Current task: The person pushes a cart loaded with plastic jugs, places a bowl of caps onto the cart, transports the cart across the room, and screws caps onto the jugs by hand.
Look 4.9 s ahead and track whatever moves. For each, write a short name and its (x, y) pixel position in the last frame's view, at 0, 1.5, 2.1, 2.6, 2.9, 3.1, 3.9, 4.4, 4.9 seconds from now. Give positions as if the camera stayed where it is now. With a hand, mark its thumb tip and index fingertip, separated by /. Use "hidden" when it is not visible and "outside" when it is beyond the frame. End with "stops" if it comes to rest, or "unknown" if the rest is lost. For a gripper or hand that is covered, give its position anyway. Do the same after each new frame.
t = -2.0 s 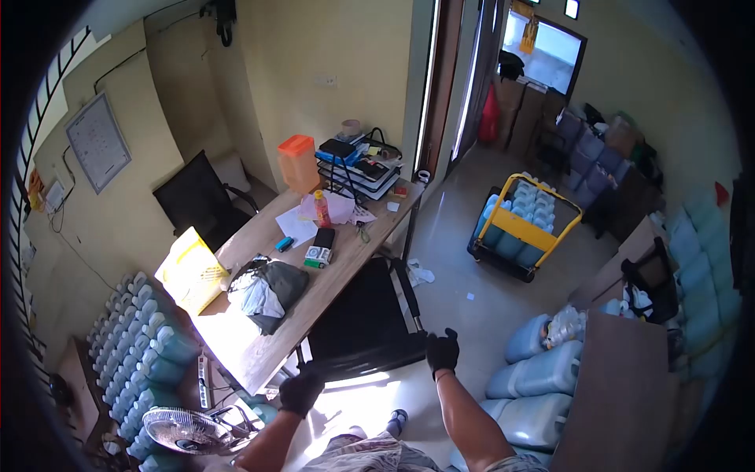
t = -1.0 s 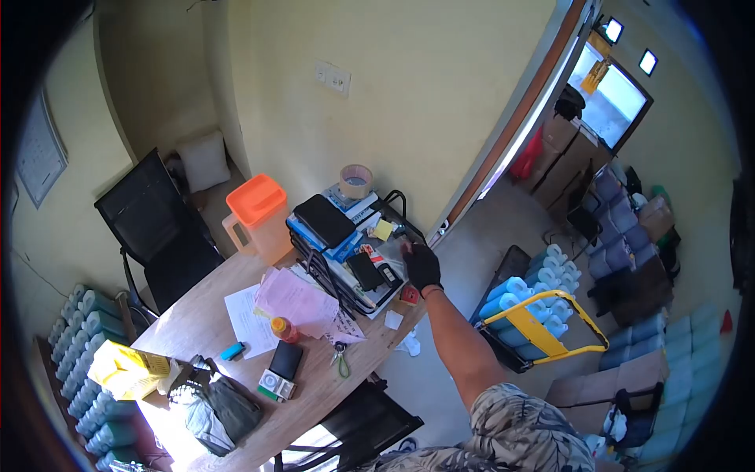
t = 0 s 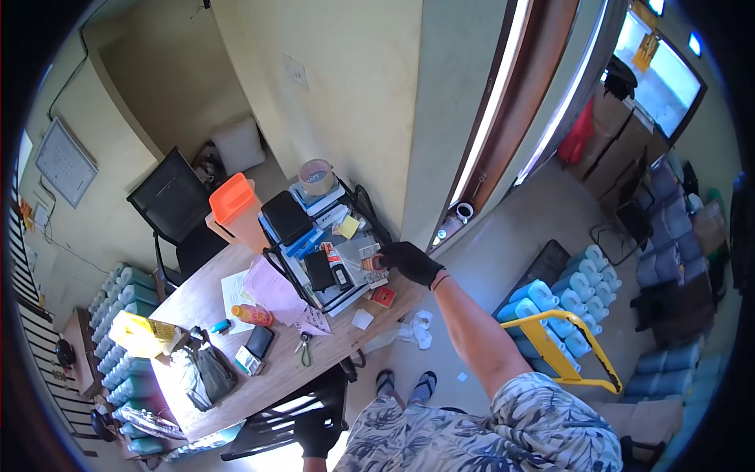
platform cart with yellow handle: (557, 324) (594, 319) (610, 363) (591, 375) (584, 381) (582, 385) (552, 392) (560, 375) (565, 354)
clear plastic bowl of caps: outside outside outside outside outside outside (519, 466) (539, 441) (578, 358)
left hand: (342, 421)/(334, 418) (480, 348)/(467, 314) (571, 365)/(570, 356) (539, 370)/(539, 362) (523, 381)/(522, 372) (506, 386)/(505, 378) (487, 392)/(487, 381) (488, 389)/(489, 380) (498, 388)/(498, 381)
right hand: (380, 259)/(376, 255) (613, 388)/(619, 380) (600, 399)/(600, 399) (570, 419)/(570, 417) (555, 435)/(556, 432) (555, 453)/(563, 452) (517, 468)/outside (552, 470)/(555, 465) (602, 392)/(605, 383)

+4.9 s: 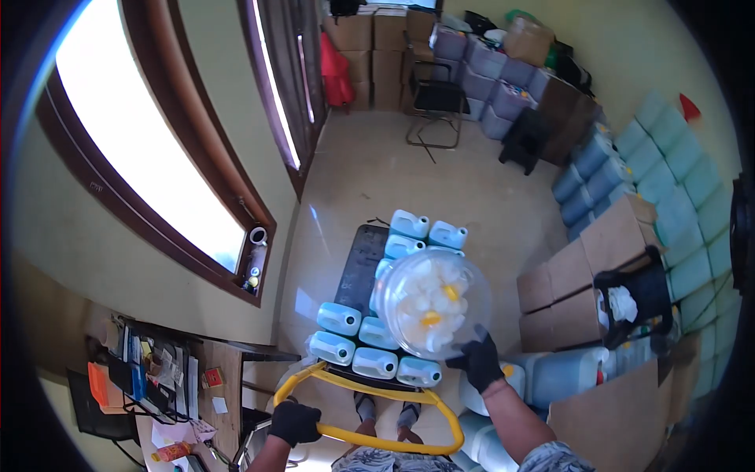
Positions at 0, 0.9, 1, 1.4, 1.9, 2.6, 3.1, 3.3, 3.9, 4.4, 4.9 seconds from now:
platform cart with yellow handle: (383, 336) (340, 299) (341, 298) (346, 299) (377, 346) (403, 439) outside outside outside hidden hidden
clear plastic bowl of caps: (433, 303) (346, 275) (347, 275) (353, 288) stops
left hand: (317, 429)/(313, 422) (313, 406)/(310, 409) (314, 407)/(311, 411) (317, 411)/(312, 408) (319, 433)/(313, 427) outside outside outside outside unknown
right hand: (463, 347)/(470, 323) (356, 292)/(372, 289) (360, 289)/(376, 288) (357, 329)/(362, 326) (426, 470)/(437, 460) outside outside outside outside unknown

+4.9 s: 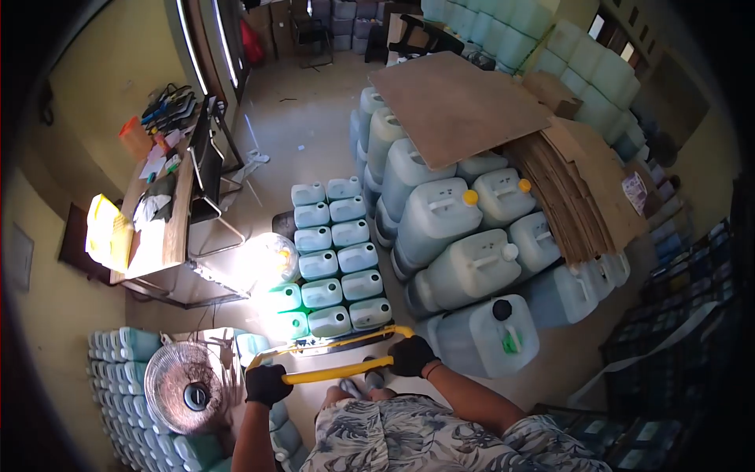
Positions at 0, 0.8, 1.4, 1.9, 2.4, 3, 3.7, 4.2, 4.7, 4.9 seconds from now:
platform cart with yellow handle: (328, 281) (365, 392) (391, 417) (380, 426) (385, 427) (387, 429) (395, 453) (376, 432) stops
clear plastic bowl of caps: (270, 260) (270, 260) (270, 260) (270, 260) (270, 260) (270, 260) (270, 260) (270, 260) (317, 420) (318, 429)
left hand: (289, 380)/(282, 380) outside outside outside outside outside outside (339, 457)/(343, 455) (343, 428)/(340, 428) (330, 446)/(330, 450)
right hand: (391, 366)/(395, 358) outside/(449, 464) (538, 386)/(538, 380) (504, 360)/(502, 354) (507, 356)/(504, 352) (507, 354)/(503, 350) (505, 356)/(502, 352) (507, 366)/(508, 357) (505, 370)/(508, 362) (490, 373)/(492, 366)

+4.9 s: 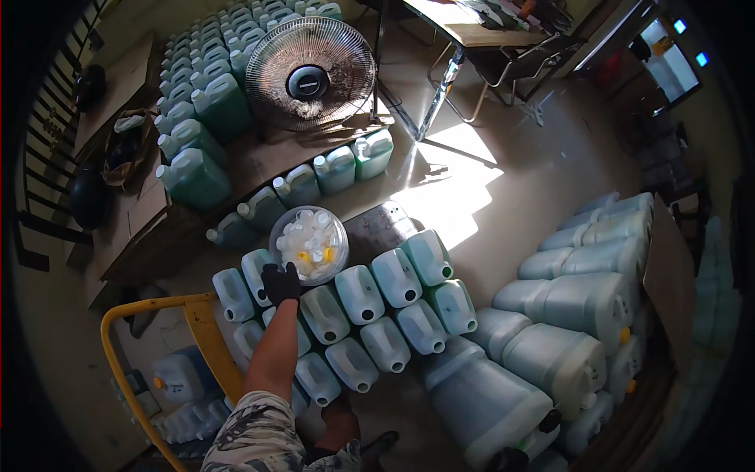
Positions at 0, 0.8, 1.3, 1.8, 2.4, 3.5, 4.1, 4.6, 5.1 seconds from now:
white screw cap: hidden hidden hidden hidden hidden hidden (437, 358) (437, 347) (443, 339)
white screw cap: hidden hidden hidden hidden (295, 314) (282, 363) (372, 411) (366, 418) (368, 410)
white screw cap: hidden hidden hidden hidden (284, 295) (276, 345) (376, 397) (367, 403) (369, 394)
left hand: (287, 266)/(280, 267) (322, 273)/(323, 259) (335, 263)/(333, 261) (325, 253)/(325, 251) (275, 271)/(291, 269) (273, 319)/(286, 323) (385, 377)/(394, 383) (374, 385)/(386, 395) (374, 376)/(384, 382)
right hand: (500, 451)/(507, 448) (484, 434)/(487, 434) (483, 434)/(485, 433) (484, 437)/(486, 435) (483, 443)/(486, 439) (293, 300)/(301, 288) (426, 362)/(437, 352) (433, 353)/(438, 339) (432, 345)/(444, 340)

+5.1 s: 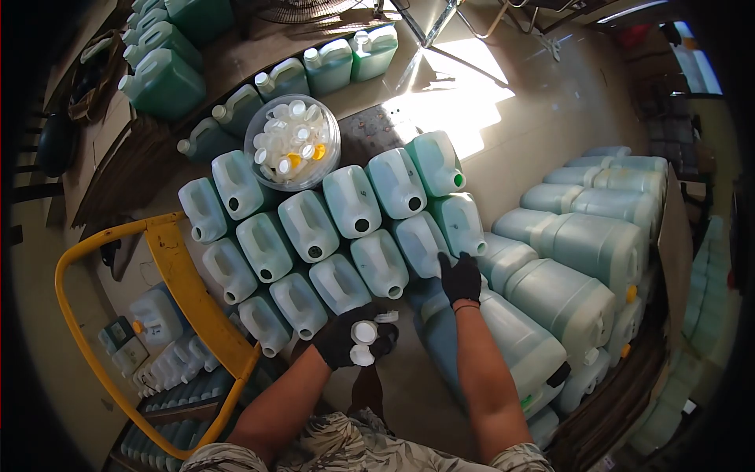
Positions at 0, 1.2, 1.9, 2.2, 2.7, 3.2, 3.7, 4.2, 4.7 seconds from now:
white screw cap: (387, 316) (400, 314) (482, 250) stops
white screw cap: (362, 354) (372, 351) (351, 351) (367, 348) (382, 320) (410, 300) (386, 295) (382, 301) (393, 292)
white screw cap: (363, 333) (377, 332) (350, 331) (365, 327) (369, 298) (348, 305) (338, 331) (333, 375) (319, 400)
left hand: (370, 308)/(384, 316) (391, 322)/(399, 304) (359, 324)/(373, 301) (372, 316)/(386, 296) (367, 281)/(372, 272) (350, 301)/(342, 287) (332, 322)/(333, 312) (341, 375)/(328, 366) (317, 396)/(316, 387)
right hand: (436, 269)/(450, 263) (396, 317)/(397, 309) (472, 251)/(481, 236) (477, 242)/(485, 247) (464, 252)/(470, 252) (398, 304)/(410, 288) (377, 301)/(386, 285) (379, 308)/(382, 293) (384, 290)/(397, 282)

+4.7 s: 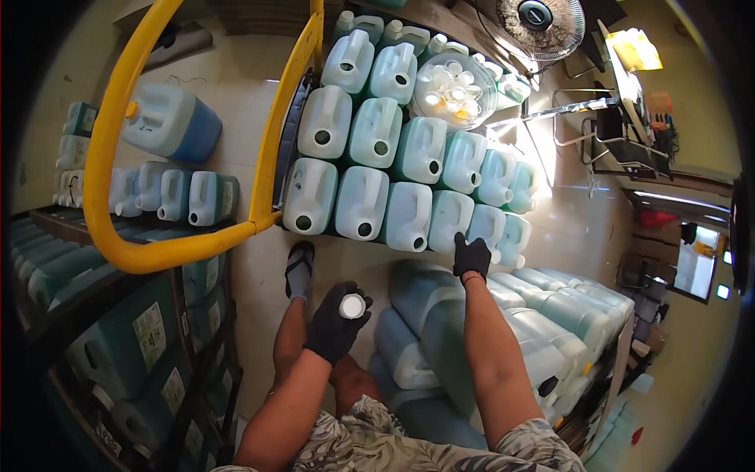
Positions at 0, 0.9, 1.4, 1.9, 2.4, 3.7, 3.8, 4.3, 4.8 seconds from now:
white screw cap: (352, 307) (373, 278) (365, 282) (378, 282) (367, 281) (375, 273) (378, 272) (371, 275) (388, 271)
left hand: (358, 298)/(357, 289) (381, 287)/(377, 262) (379, 295)/(373, 266) (389, 295)/(386, 267) (376, 279)/(373, 266) (381, 267)/(380, 260) (391, 278)/(387, 261) (376, 272)/(372, 257) (398, 286)/(395, 255)
right hand: (457, 239)/(468, 241) (455, 250)/(465, 243) (468, 254)/(472, 236) (456, 239)/(470, 245) (452, 248)/(465, 234) (452, 250)/(465, 237) (453, 246)/(467, 236) (454, 253)/(461, 236) (462, 245)/(474, 241)

